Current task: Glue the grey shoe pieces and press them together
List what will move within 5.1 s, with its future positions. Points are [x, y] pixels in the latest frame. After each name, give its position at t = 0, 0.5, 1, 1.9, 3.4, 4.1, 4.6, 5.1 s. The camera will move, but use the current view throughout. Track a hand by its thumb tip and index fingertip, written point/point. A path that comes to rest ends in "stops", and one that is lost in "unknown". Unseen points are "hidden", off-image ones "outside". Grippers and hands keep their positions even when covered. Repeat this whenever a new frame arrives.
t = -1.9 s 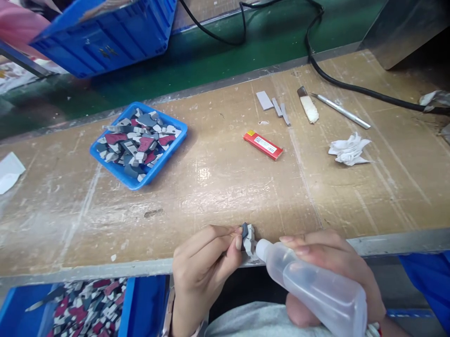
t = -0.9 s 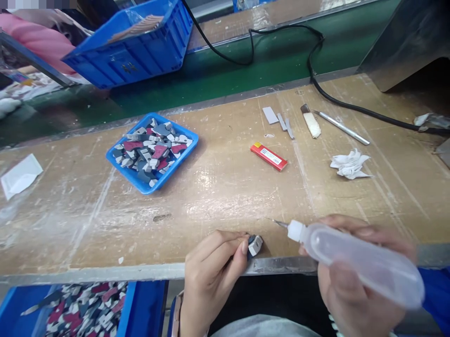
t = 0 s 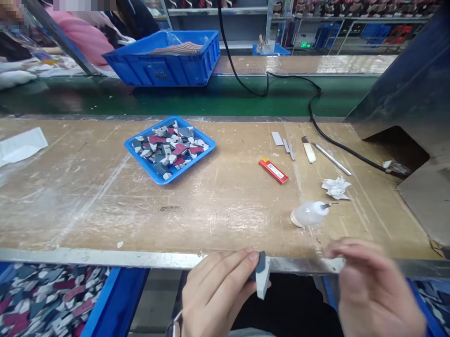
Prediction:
grey and white shoe piece: [261, 272] [280, 328] outside outside hidden [244, 322] [256, 332] outside
crumpled white tissue: [336, 188] [336, 188] [336, 188] [336, 188] [329, 187] [341, 192] [351, 197] [351, 197]
left hand: [252, 274]/[258, 260] [276, 335]/[277, 302] outside outside unknown
right hand: [330, 262]/[329, 247] outside/[265, 302] outside outside/[265, 331] [336, 189]/[326, 184] unknown

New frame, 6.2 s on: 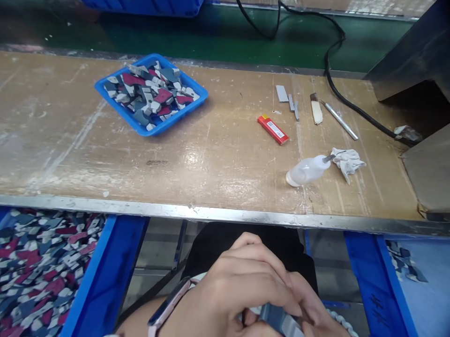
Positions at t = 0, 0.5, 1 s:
grey and white shoe piece: [277, 318] [268, 302] [276, 325]
left hand: [301, 331]/[299, 323] [294, 328]/[285, 315] [285, 321]/[295, 329]
right hand: outside/[260, 313] [288, 331]/[243, 320] unknown

